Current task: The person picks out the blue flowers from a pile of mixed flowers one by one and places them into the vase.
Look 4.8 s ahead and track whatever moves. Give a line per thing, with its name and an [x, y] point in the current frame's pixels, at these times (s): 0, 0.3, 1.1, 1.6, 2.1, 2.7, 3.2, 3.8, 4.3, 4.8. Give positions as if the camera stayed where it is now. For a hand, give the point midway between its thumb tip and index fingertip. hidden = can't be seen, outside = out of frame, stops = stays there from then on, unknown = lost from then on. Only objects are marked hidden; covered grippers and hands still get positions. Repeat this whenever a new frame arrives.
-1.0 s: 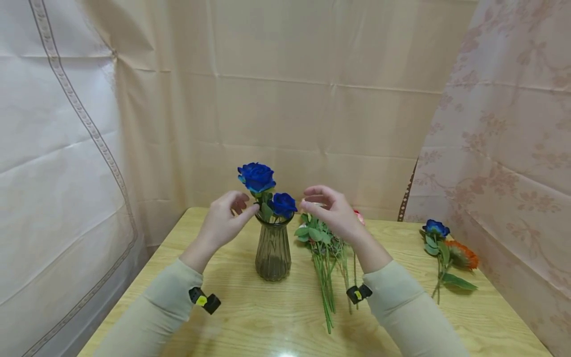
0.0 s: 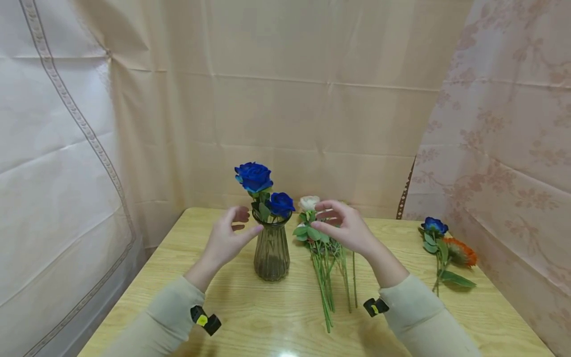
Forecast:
left hand: [258, 219] [261, 225] [266, 233] [269, 235] stops
right hand: [314, 217] [318, 222] [331, 227] [346, 226] [366, 222] [396, 221] [415, 231] [429, 262] [432, 280] unknown

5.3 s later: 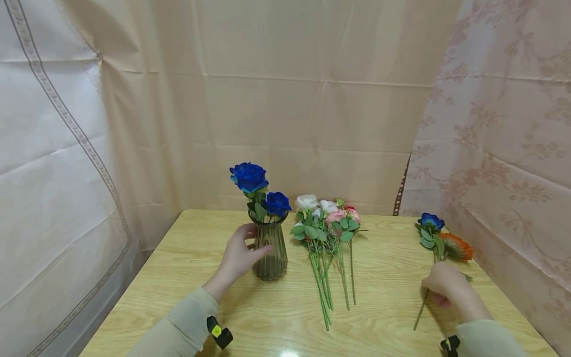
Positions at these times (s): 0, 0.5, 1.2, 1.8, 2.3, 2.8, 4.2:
orange sunflower: [451, 250] [450, 249] [432, 230] [407, 207] [381, 205] [368, 213] [369, 223]
right hand: [430, 290] [430, 285] [426, 268] [404, 250] [380, 247] [371, 250] [373, 258]

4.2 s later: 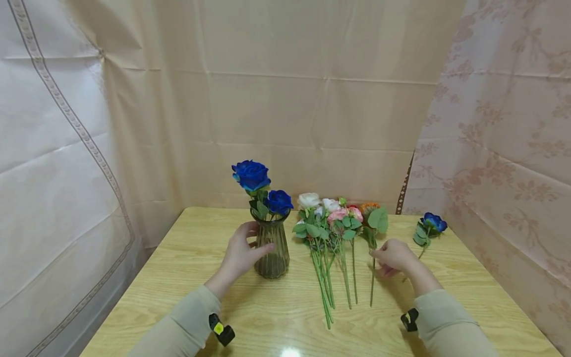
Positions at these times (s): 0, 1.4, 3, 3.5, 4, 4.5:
blue rose: [429, 230] [429, 230] hidden hidden [407, 229] [407, 229]
right hand: [375, 257] [405, 229] unknown

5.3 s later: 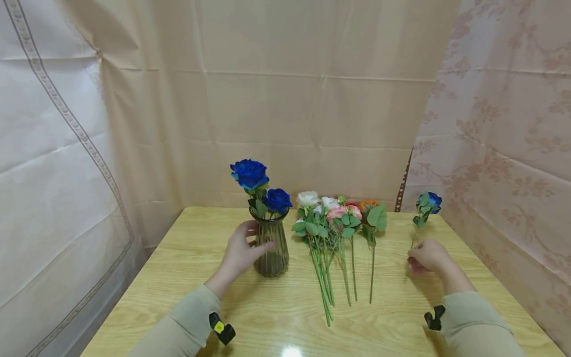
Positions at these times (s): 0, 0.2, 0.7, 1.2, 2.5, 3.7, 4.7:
blue rose: [425, 211] [420, 202] [400, 192] [390, 174] [364, 170] [365, 169] [358, 172]
right hand: [411, 257] [406, 252] [396, 244] [382, 237] [355, 243] stops

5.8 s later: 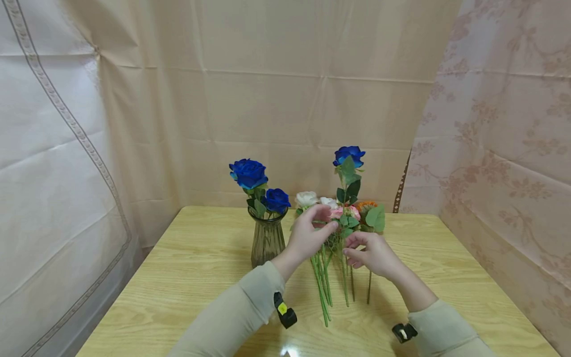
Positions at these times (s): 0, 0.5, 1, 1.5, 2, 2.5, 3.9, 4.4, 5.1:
blue rose: [348, 174] [342, 175] [340, 177] [340, 179] [340, 180] [340, 173] [291, 160] [274, 159] [248, 140]
left hand: [335, 215] [338, 209] [339, 207] [340, 207] [339, 208] [339, 204] [294, 192] [278, 192] [256, 176]
right hand: [345, 249] [340, 251] [339, 253] [340, 254] [340, 254] [338, 247] [334, 224] [327, 222] [320, 218]

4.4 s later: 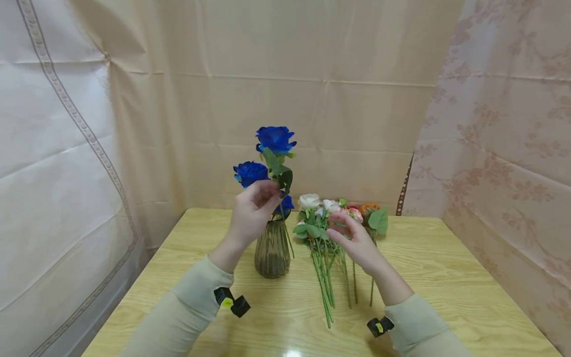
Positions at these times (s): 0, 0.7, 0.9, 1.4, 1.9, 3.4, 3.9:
blue rose: [277, 161] [251, 143] [245, 135] [228, 118] [210, 116] [256, 186] hidden
left hand: [281, 193] [260, 177] [255, 171] [242, 156] [231, 152] [263, 206] unknown
right hand: [329, 224] [322, 220] [320, 217] [318, 208] [315, 204] [314, 215] unknown

